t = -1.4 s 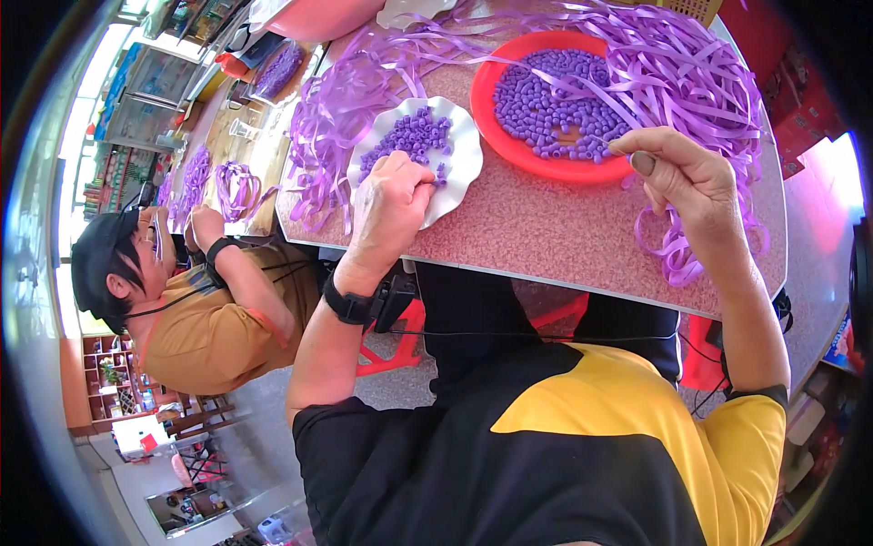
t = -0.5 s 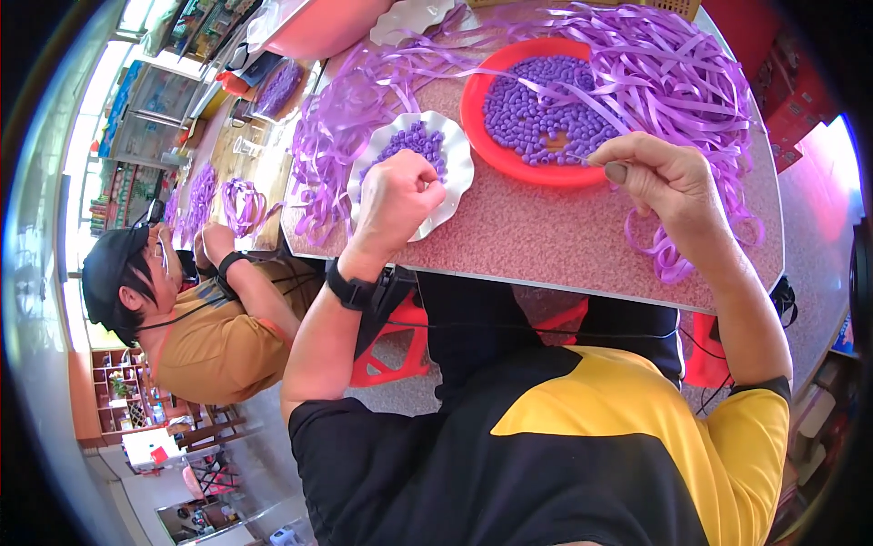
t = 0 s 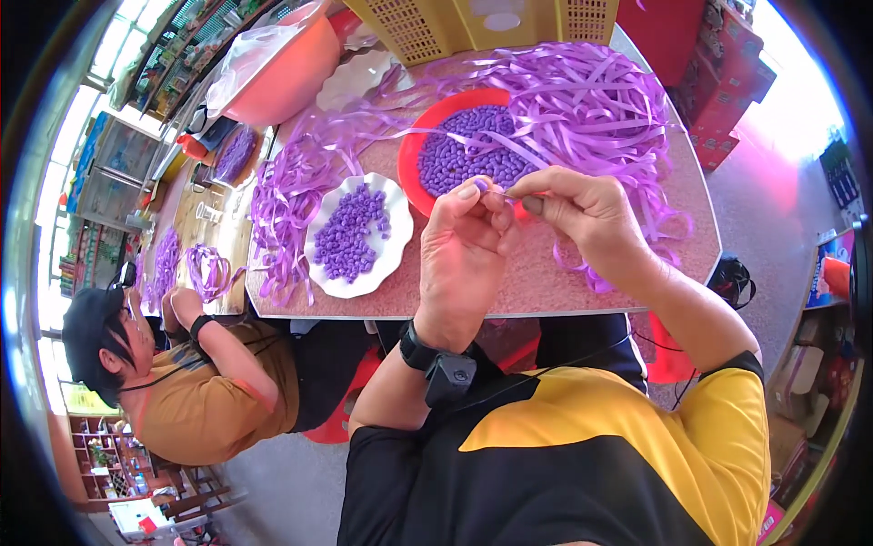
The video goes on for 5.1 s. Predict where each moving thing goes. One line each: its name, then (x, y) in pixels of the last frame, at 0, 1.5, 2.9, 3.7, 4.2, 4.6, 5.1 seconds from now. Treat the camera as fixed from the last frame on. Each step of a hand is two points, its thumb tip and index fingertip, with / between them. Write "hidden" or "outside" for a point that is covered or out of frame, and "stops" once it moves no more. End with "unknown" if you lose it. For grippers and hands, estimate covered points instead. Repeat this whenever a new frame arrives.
thin metal needle: (505, 194) (516, 128) (500, 168) (489, 198) (493, 205) (503, 215) (508, 228)
purple satin ribbon: (480, 136) (468, 123) (500, 193) (499, 217) (498, 218) (497, 211) (505, 208)
left hand: (466, 189)/(480, 186) (425, 126)/(426, 119) (469, 184)/(480, 175) (469, 208)/(477, 198) (480, 217)/(480, 209) (487, 229)/(483, 217) (497, 239)/(494, 227)
right hand: (535, 201)/(513, 192) (531, 136)/(516, 135) (520, 191)/(511, 181) (528, 197)/(506, 188) (527, 201)/(509, 192) (521, 213)/(510, 215) (523, 227)/(528, 227)

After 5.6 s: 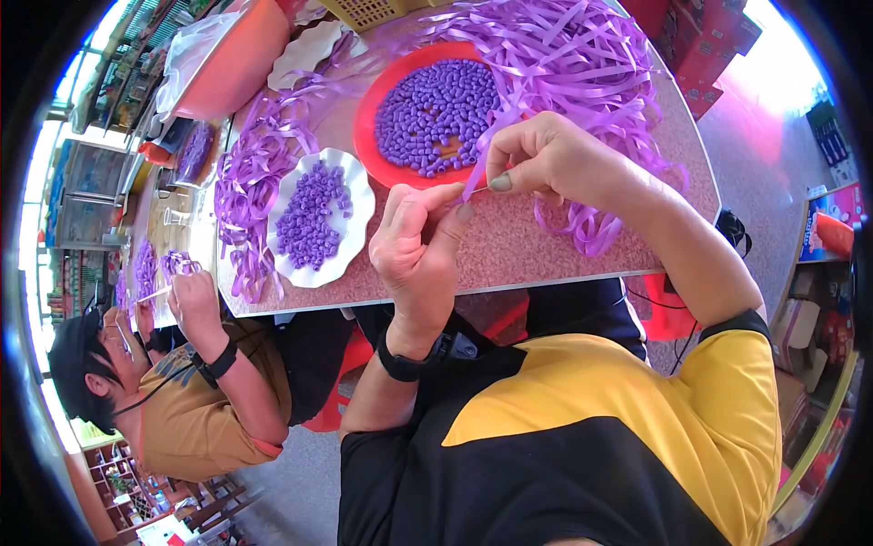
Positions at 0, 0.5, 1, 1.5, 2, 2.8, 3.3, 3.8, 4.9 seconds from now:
thin metal needle: (479, 190) hidden hidden hidden hidden hidden (535, 79) (486, 159) (420, 168)
purple satin ribbon: (475, 175) (472, 181) (459, 206) (489, 180) (494, 87) (242, 75) hidden hidden hidden
left hand: (468, 206)/(459, 191) (452, 203)/(445, 205) (477, 209)/(467, 197) (478, 196)/(470, 191) (429, 155)/(432, 160) (193, 59)/(191, 56) (325, 195)/(324, 189) (347, 222)/(346, 211) (340, 225)/(347, 208)
right hand: (497, 190)/(502, 190) (515, 166)/(500, 154) (507, 179)/(493, 174) (523, 165)/(510, 160) (605, 50)/(598, 47) (583, 47)/(573, 46) (565, 86)/(552, 77) (523, 147)/(506, 144) (460, 167)/(448, 164)

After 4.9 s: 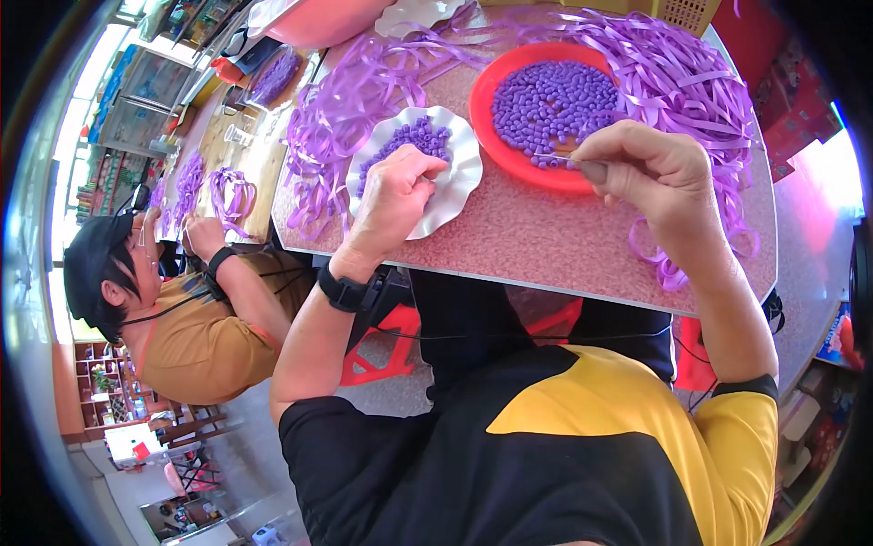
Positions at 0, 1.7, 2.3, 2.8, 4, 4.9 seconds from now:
thin metal needle: (555, 157) (549, 172) (543, 190) (529, 207) (527, 222) (529, 238)
small purple bead: hidden hidden hidden (503, 212) (511, 225) (515, 243)
left hand: (430, 186)/(443, 170) (434, 181)/(433, 172) (455, 192)/(453, 186) (501, 219)/(496, 208) (515, 232)/(504, 220) (523, 249)/(514, 238)
right hand: (593, 170)/(584, 163) (591, 180)/(584, 173) (582, 193)/(571, 186) (572, 207)/(560, 199) (562, 219)/(549, 212) (553, 239)/(545, 229)

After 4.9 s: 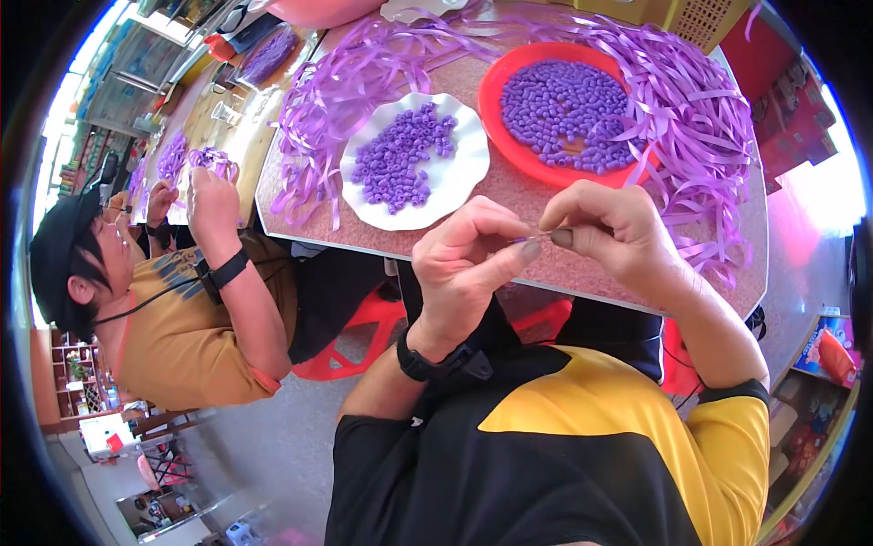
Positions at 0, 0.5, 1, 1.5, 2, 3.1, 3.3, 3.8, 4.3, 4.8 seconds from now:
thin metal needle: (537, 236) (529, 226) (547, 183) (545, 177) (535, 191) (536, 201) (548, 201) hidden hidden hidden
purple satin ribbon: hidden hidden hidden hidden hidden hidden hidden (654, 177) (670, 159) (648, 157)
left hand: (533, 247)/(524, 236) (544, 236)/(535, 224) (415, 179)/(416, 168) (427, 165)/(429, 159) (507, 202)/(509, 190) (514, 211)/(510, 192) (524, 208)/(519, 192) (615, 212)/(607, 194) (633, 173)/(635, 168) (577, 214)/(585, 229)
right hand: (562, 238)/(555, 228) (558, 236)/(544, 207) (583, 193)/(567, 181) (582, 192)/(569, 183) (577, 200)/(563, 184) (578, 207)/(562, 194) (578, 204)/(559, 184) (688, 98)/(671, 85) (706, 120)/(686, 108) (705, 95)/(691, 78)

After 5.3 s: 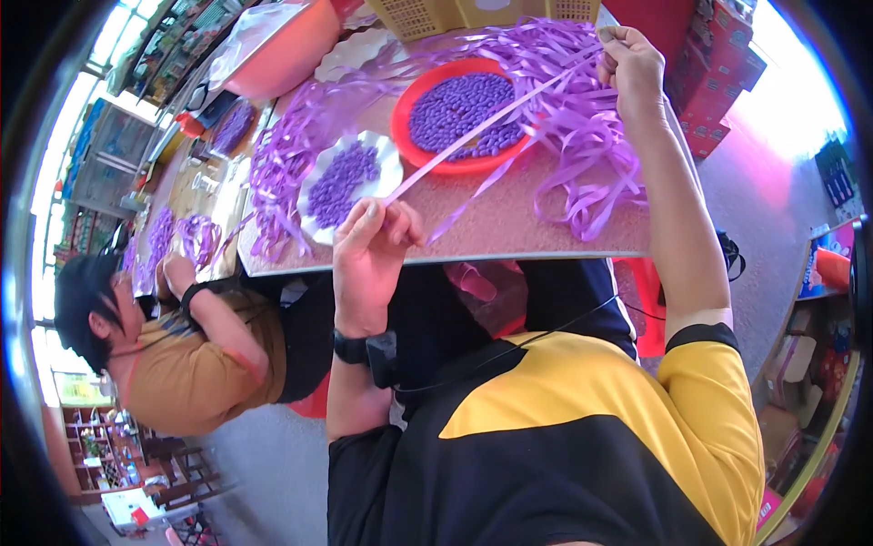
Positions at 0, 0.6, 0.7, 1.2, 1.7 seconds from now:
purple satin ribbon: (488, 123) (429, 187) (432, 171) (454, 167) (466, 161)
left hand: (375, 201)/(396, 218) (397, 188)/(421, 197) (398, 192)/(419, 197) (434, 203)/(439, 207) (427, 214)/(435, 218)
right hand: (597, 33)/(592, 34) (430, 158)/(425, 166) (434, 121)/(432, 131) (457, 95)/(455, 105) (472, 76)/(468, 86)

